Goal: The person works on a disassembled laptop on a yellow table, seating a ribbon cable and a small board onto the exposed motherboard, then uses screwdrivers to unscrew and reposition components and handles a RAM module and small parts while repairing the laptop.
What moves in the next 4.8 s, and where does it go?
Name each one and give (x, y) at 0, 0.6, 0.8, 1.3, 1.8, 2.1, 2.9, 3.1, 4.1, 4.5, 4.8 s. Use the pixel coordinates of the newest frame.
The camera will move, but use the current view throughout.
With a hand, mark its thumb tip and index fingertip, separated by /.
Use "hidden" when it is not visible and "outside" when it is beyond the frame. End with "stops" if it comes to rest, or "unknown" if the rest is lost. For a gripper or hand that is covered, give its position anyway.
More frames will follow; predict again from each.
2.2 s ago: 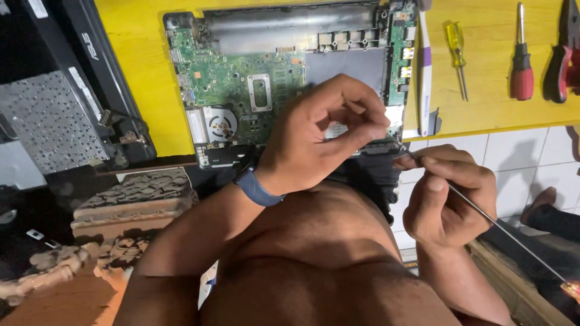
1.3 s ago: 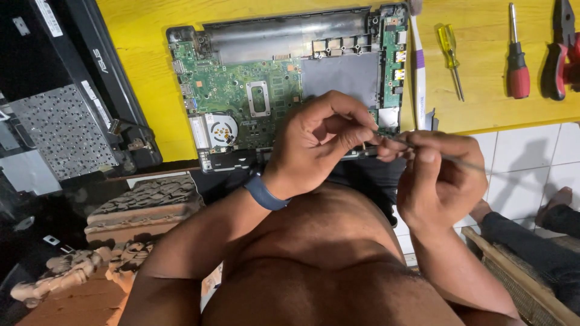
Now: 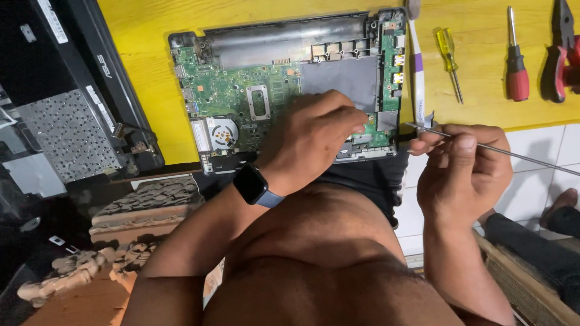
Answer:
long screwdriver with red handle: (512, 155) (510, 157) (512, 158) (516, 159) (505, 172) (503, 180) (500, 209) (497, 208) (490, 217) (480, 191) (513, 182)
left hand: (352, 124)/(363, 126) (372, 122)/(372, 119) (372, 122)/(377, 117) (362, 116)/(373, 114) (367, 116)/(368, 117) (370, 115)/(370, 118) (360, 112)/(369, 114) (362, 114)/(369, 113) (362, 112)/(368, 114) (354, 116)/(368, 111) (353, 116)/(365, 114)
right hand: (470, 136)/(459, 134) (460, 139)/(451, 134) (458, 140)/(449, 135) (461, 140)/(451, 136) (432, 141)/(429, 137) (420, 142)/(420, 137) (404, 142)/(407, 143) (402, 142)/(405, 143) (394, 138)/(398, 136) (381, 129)/(386, 123) (395, 127)/(399, 124)

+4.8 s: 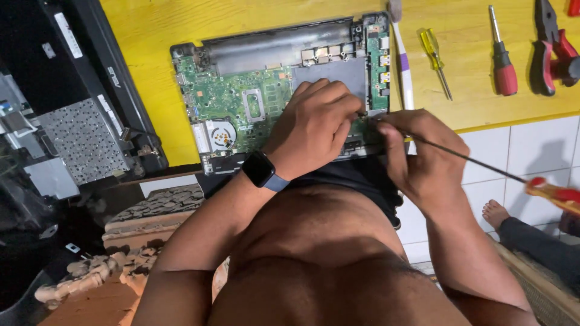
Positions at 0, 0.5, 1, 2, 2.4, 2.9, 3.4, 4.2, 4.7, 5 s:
long screwdriver with red handle: (498, 171) (509, 130) (505, 135) (513, 140) (510, 144) (510, 163) (526, 110) (476, 33) (474, 41) (471, 48)
left hand: (344, 115)/(355, 113) (348, 112)/(358, 111) (348, 112)/(357, 112) (355, 110)/(358, 110) (357, 102)/(355, 113) (340, 84)/(342, 86) (313, 96)/(319, 85) (270, 116)/(274, 101) (217, 91)/(213, 74) outside
right hand: (385, 124)/(388, 121) (391, 113)/(390, 116) (390, 112)/(389, 113) (403, 111)/(401, 116) (403, 114)/(397, 119) (426, 118)/(421, 115) (486, 110)/(491, 129) (458, 104)/(476, 110) (464, 95)/(480, 101) (465, 89)/(476, 94)

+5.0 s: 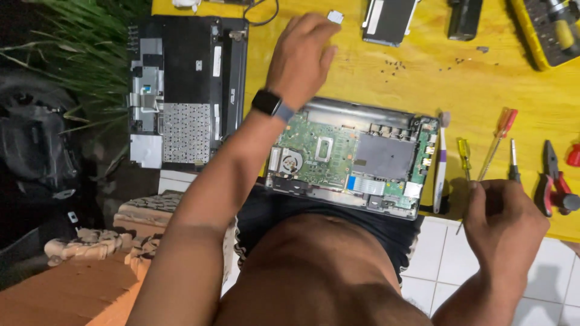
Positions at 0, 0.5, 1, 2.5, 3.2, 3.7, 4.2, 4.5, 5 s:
long screwdriver with red handle: (489, 158) (479, 150) (508, 151) stops
small circuit card with white label: (335, 16) (321, 11) (384, 125) (422, 177) (402, 192) (427, 179) stops
left hand: (326, 50)/(335, 30) (314, 21)/(322, 3) (374, 132)/(385, 112) (375, 167)/(385, 158) (371, 189)/(377, 184) (373, 190)/(381, 179) (382, 188)/(386, 182) (378, 185)/(384, 181) (377, 182)/(385, 179)
right hand: (482, 186)/(489, 192) (471, 179)/(474, 182) (425, 176)/(429, 162) (423, 179)/(427, 173) (413, 196)/(412, 189) (439, 184)/(438, 181) (440, 183)/(442, 179) stops

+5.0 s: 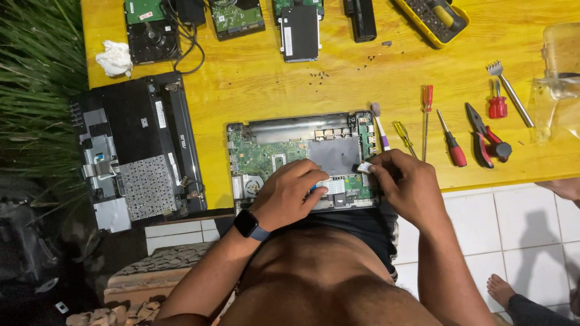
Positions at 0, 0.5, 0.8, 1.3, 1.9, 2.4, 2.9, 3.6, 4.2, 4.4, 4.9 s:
small circuit card with white label: (364, 168) (364, 168) (365, 168) (364, 168) (370, 166) (372, 170) (377, 165) (370, 150) (372, 151) stops
left hand: (324, 185)/(329, 180) (325, 184)/(329, 180) (324, 186)/(328, 181) (322, 189)/(326, 182) (323, 193)/(328, 187) (333, 211)/(338, 202) (370, 308)/(394, 293) (313, 264)/(337, 267) (316, 226)/(329, 237) (318, 215)/(330, 218) (285, 236)/(289, 220)
right hand: (374, 171)/(375, 165) (375, 171)/(374, 165) (374, 172)/(374, 165) (375, 172)/(374, 165) (378, 169)/(378, 165) (381, 169)/(379, 166) (387, 168)/(387, 162) (382, 150)/(384, 146) (381, 153)/(383, 148) (384, 148)/(384, 147) (384, 146)/(384, 145)

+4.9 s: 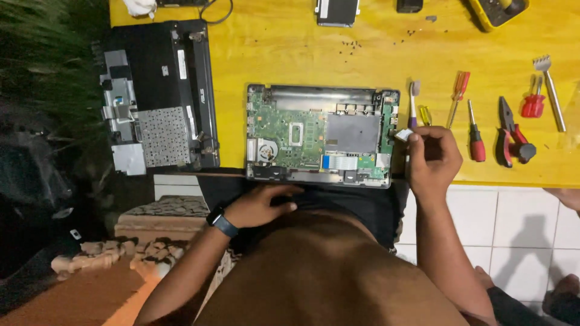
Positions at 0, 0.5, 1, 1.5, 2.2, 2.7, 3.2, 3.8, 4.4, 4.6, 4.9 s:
small circuit card with white label: (403, 135) (402, 134) (402, 135) (401, 135) (401, 134) (402, 135) (398, 135) (398, 138) (397, 141) (404, 137) (367, 148)
left hand: (295, 207)/(300, 192) (308, 213)/(319, 205) (280, 215)/(279, 202) (273, 223)/(274, 214) (292, 222)/(291, 226) (287, 216)/(289, 223) (309, 234)/(327, 216) outside (325, 193)/(341, 184) (308, 172)/(313, 161) (313, 175)/(315, 162)
right hand: (413, 133)/(413, 132) (415, 134)/(416, 133) (414, 135)/(414, 134) (412, 138)/(415, 134) (414, 135)/(413, 132) (413, 136)/(413, 133) (409, 138)/(411, 134) (411, 138)/(410, 136) (409, 141)/(409, 139) (416, 139)/(415, 137) (378, 144)/(380, 143)

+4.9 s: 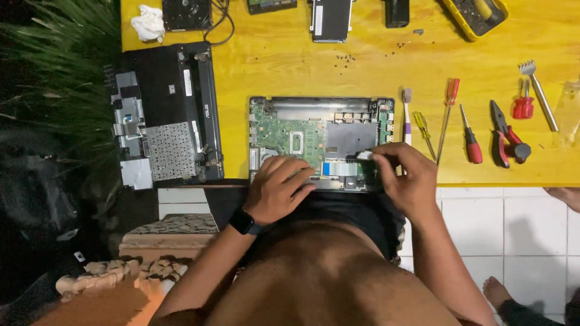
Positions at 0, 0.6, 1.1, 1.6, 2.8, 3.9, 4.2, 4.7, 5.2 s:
small circuit card with white label: (364, 156) (364, 151) (371, 150) (378, 150) (364, 164) (367, 163) (366, 164) (362, 166) (362, 169)
right hand: (375, 151)/(377, 151) (373, 152)/(373, 149) (381, 151)/(381, 149) (391, 152)/(389, 151) (368, 170)/(367, 168) (376, 167)/(367, 161) (370, 169)/(367, 168) (365, 173)/(363, 171) (363, 179)/(363, 169)

